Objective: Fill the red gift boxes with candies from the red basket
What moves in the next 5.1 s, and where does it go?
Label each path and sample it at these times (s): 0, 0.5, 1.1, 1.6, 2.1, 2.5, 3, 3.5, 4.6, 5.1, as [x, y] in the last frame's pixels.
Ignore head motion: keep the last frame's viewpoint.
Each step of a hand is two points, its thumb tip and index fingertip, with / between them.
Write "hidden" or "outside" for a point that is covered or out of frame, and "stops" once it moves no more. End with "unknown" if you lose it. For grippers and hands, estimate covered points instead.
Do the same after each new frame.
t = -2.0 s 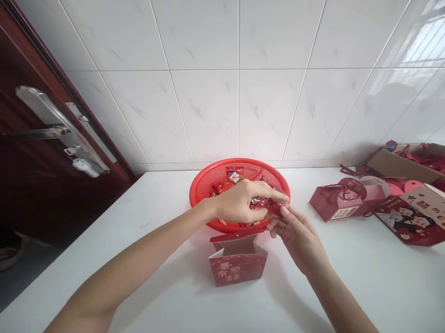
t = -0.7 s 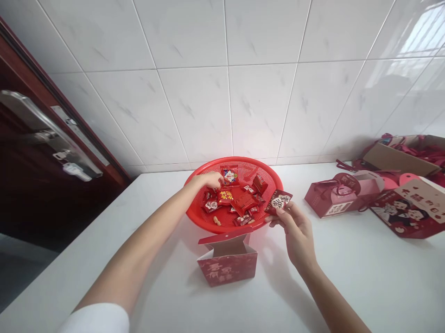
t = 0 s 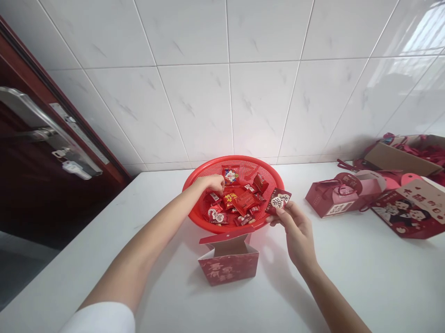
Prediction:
dark red candy packet with white lettering: [279, 201] [278, 201] [278, 201] [278, 201] [279, 202] [285, 201] [287, 201] [290, 203] stops
small red candy with white label: hidden hidden hidden [230, 177] [257, 184] [271, 197] [270, 195] [272, 195] stops
left hand: [221, 198]/[220, 194] [222, 191]/[224, 189] [222, 201]/[216, 198] [228, 188]/[235, 182] [254, 181]/[257, 173] [269, 198]/[269, 189] [233, 177]/[235, 179] [256, 199]/[255, 191] [241, 189]/[249, 191] [248, 202]/[253, 202]
right hand: [276, 206]/[273, 209] [277, 206]/[272, 209] [276, 206]/[272, 209] [276, 206]/[272, 210] [278, 206]/[273, 210] [278, 205]/[281, 205] stops

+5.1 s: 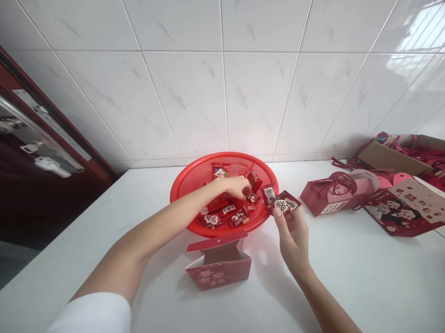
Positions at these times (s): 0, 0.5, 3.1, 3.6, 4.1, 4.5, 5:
dark red candy packet with white lettering: [286, 203] [279, 206] stops
left hand: [242, 202]/[248, 201] [237, 206]/[244, 203] [218, 200]/[215, 190] [221, 197]/[215, 191] [213, 199]/[207, 198] [211, 224]/[207, 208] [216, 214]/[214, 207]

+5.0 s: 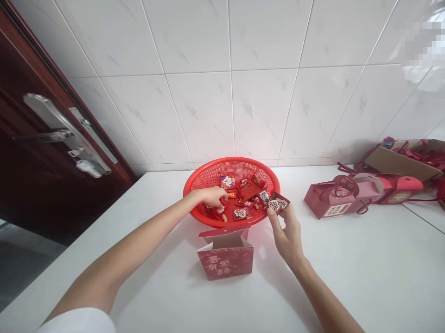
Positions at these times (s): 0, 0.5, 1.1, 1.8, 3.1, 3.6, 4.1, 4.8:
dark red candy packet with white lettering: [277, 203] [277, 203] [277, 203] [277, 203] [278, 203] [278, 202] [271, 194] [249, 166]
small red candy with white label: [264, 197] [264, 197] [264, 197] [264, 197] [264, 197] [264, 197] [254, 192] [230, 172]
large red candy packet with gold print: [249, 191] [249, 191] [249, 191] [249, 191] [250, 187] [250, 180] [225, 178] [199, 166]
left hand: [223, 212]/[221, 206] [229, 189]/[231, 187] [218, 196]/[222, 196] unknown
right hand: [270, 207]/[270, 208] [270, 208]/[270, 207] [270, 208]/[269, 207] [270, 207]/[270, 207] [270, 207]/[270, 208] [270, 207]/[269, 206] [262, 197]/[259, 197] [241, 170]/[239, 170]

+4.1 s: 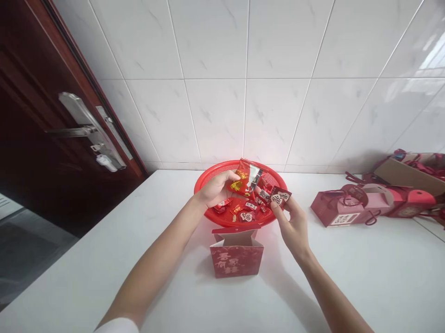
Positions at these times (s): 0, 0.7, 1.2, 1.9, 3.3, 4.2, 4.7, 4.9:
dark red candy packet with white lettering: [280, 197] [261, 169] hidden hidden hidden hidden hidden hidden
small red candy with white label: [264, 194] [242, 173] [247, 189] [252, 179] [277, 169] stops
large red candy packet with gold print: [243, 179] [218, 166] [228, 173] [236, 176] [272, 171] stops
left hand: [241, 178]/[252, 179] [231, 168]/[231, 168] [240, 177]/[239, 177] [246, 184]/[249, 179] [230, 203]/[229, 206] [231, 210]/[232, 206] [227, 221]/[224, 214] [230, 224]/[225, 218]
right hand: [272, 200]/[269, 200] [253, 173]/[250, 172] [243, 184]/[240, 179] [248, 175]/[252, 174] [273, 163]/[274, 162] stops

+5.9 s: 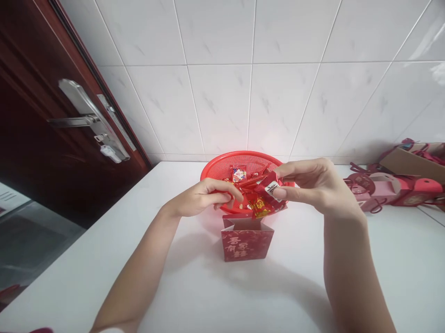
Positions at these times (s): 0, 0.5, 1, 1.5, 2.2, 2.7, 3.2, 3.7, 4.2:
open red floral gift box: [247, 239] [246, 240] [242, 238] [244, 236] [245, 236] [238, 239] [239, 239] [239, 237] [246, 250]
small red candy with white label: [273, 189] [259, 195] [257, 194] [260, 191] [248, 197] [240, 203] [240, 209] [246, 208] [259, 230]
large red candy packet with gold print: [260, 199] [243, 206] [242, 203] [242, 201] [233, 207] [230, 211] [229, 217] [233, 230] [238, 243]
left hand: [232, 200]/[237, 204] [231, 234]/[236, 237] [231, 223]/[226, 220] [240, 210]/[236, 213] [231, 226]/[239, 213] [228, 233]/[229, 218] [228, 233]/[239, 210] [228, 234]/[243, 208] [231, 263]/[252, 239]
right hand: [272, 194]/[272, 186] [259, 200]/[257, 193] [257, 202]/[258, 194] [260, 195]/[259, 189] [249, 206]/[246, 196] [239, 209]/[237, 202] [240, 213]/[237, 209] [248, 211]/[241, 208] [262, 238]/[249, 235]

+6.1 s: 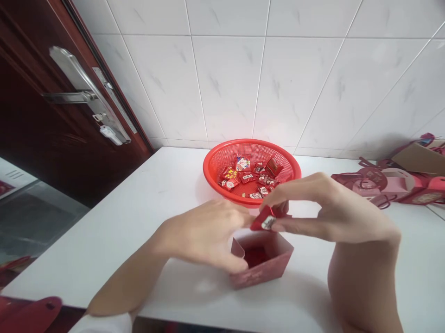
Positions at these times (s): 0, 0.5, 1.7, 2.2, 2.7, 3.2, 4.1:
open red floral gift box: [261, 258] [262, 271] [256, 264] [255, 263] [258, 241] [267, 239] [257, 232]
small red candy with white label: [266, 221] [269, 264] [251, 252] [251, 252] hidden hidden [260, 227]
large red candy packet with gold print: [256, 256] hidden [253, 266] [251, 263] hidden hidden hidden
small orange-red candy with yellow lettering: hidden hidden [237, 202] [263, 198] [267, 232] [271, 248] hidden
left hand: [246, 258]/[259, 244] [253, 278]/[244, 275] [242, 214]/[263, 154] [241, 228]/[227, 248] [244, 213]/[251, 223] [243, 205]/[253, 213] [229, 180]/[235, 190]
right hand: [270, 223]/[265, 221] [276, 257]/[271, 276] [251, 198]/[242, 193] [278, 198]/[277, 198] [282, 226]/[274, 232] [299, 238]/[306, 273] [313, 207]/[307, 197]

